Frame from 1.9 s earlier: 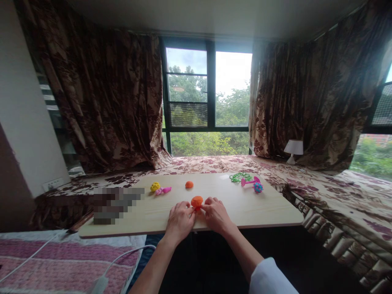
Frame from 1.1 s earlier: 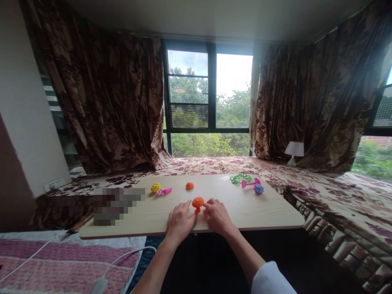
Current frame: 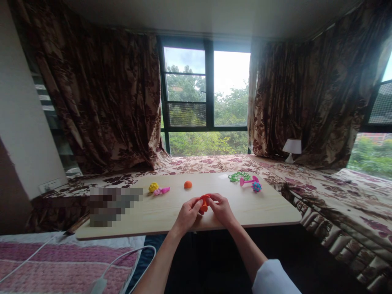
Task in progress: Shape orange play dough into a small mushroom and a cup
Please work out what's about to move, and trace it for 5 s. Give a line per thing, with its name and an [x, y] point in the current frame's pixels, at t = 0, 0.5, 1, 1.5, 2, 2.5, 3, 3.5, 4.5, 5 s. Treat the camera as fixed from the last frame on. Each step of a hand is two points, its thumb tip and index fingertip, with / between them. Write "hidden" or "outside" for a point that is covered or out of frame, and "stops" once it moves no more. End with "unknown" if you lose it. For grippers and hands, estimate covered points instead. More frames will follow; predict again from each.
orange play dough mushroom: [204, 203] [204, 203] [204, 202] [201, 200] [204, 202] [204, 202] [204, 203] [205, 202] [204, 198] [251, 188]
left hand: [202, 200]/[207, 200] [203, 201]/[207, 205] [202, 201]/[206, 208] [198, 199]/[202, 196] stops
right hand: [208, 198]/[205, 195] [209, 199]/[205, 197] [208, 198]/[205, 195] [208, 197]/[204, 195] [208, 199]/[204, 197] [208, 200]/[203, 200] [208, 200]/[204, 201] [208, 200]/[204, 200] [205, 203]/[203, 203] [252, 191]/[248, 191]

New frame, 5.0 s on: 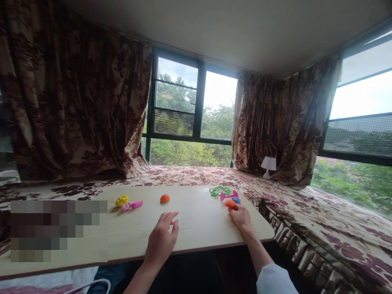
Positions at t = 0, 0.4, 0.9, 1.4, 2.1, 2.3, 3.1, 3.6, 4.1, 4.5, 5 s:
orange play dough mushroom: [231, 205] [229, 207] [215, 215] [213, 207] [188, 218] [187, 219] [182, 224] [184, 224] [184, 226] [184, 224] [183, 227]
left hand: [177, 221]/[180, 213] [176, 222]/[180, 219] [177, 222]/[180, 221] [176, 223]/[181, 220] [184, 224]/[184, 208] [182, 220]/[188, 213] [185, 221]/[190, 218] [185, 221]/[188, 216] [184, 222]/[188, 220] stops
right hand: [232, 208]/[228, 208] [233, 212]/[232, 215] [233, 209]/[228, 205] [211, 211]/[211, 202] [189, 218]/[188, 211] [188, 217]/[188, 209] [186, 221]/[179, 214] [193, 223]/[179, 218] [191, 223]/[177, 220] [194, 222]/[181, 214] [193, 223]/[179, 219]

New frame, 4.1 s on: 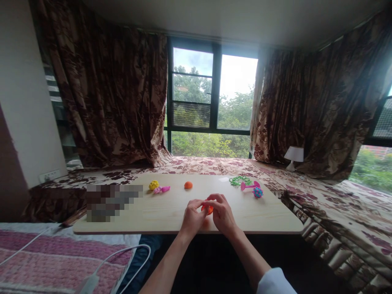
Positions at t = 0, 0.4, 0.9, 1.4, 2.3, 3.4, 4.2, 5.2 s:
orange play dough mushroom: [208, 209] [208, 207] [207, 210] [209, 208] [207, 210] [205, 206] [208, 197] [208, 197]
left hand: [209, 205]/[212, 204] [210, 205]/[212, 202] [208, 205]/[210, 204] [209, 205]/[211, 204] [208, 206]/[211, 206] [202, 200]/[203, 195] [205, 201]/[204, 195] [208, 205]/[210, 199]
right hand: [215, 207]/[203, 203] [218, 207]/[205, 198] [216, 207]/[204, 202] [216, 207]/[204, 198] [218, 209]/[204, 200] [214, 212]/[211, 191] [219, 198]/[214, 193] [211, 203]/[209, 203]

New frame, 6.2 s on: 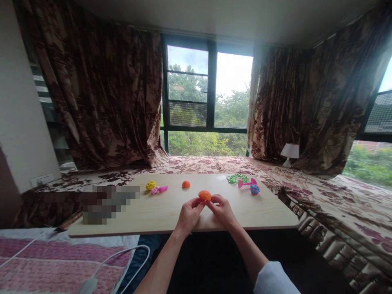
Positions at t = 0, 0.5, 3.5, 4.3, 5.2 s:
orange play dough mushroom: [205, 197] [230, 193] [266, 179] [230, 168] [227, 172]
right hand: [208, 202]/[205, 201] [232, 195]/[228, 193] [263, 182]/[261, 175] [228, 168]/[228, 164] [225, 165]/[226, 167]

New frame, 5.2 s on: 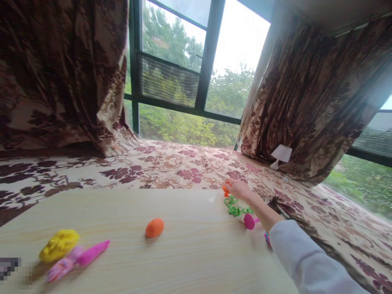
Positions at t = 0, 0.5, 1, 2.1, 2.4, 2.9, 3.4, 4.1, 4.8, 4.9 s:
orange play dough lump: [154, 228] [154, 228] [155, 230] outside outside outside outside outside outside outside
right hand: [228, 185]/[228, 187] [231, 177]/[231, 182] [150, 249]/[150, 226] outside outside outside outside outside outside outside

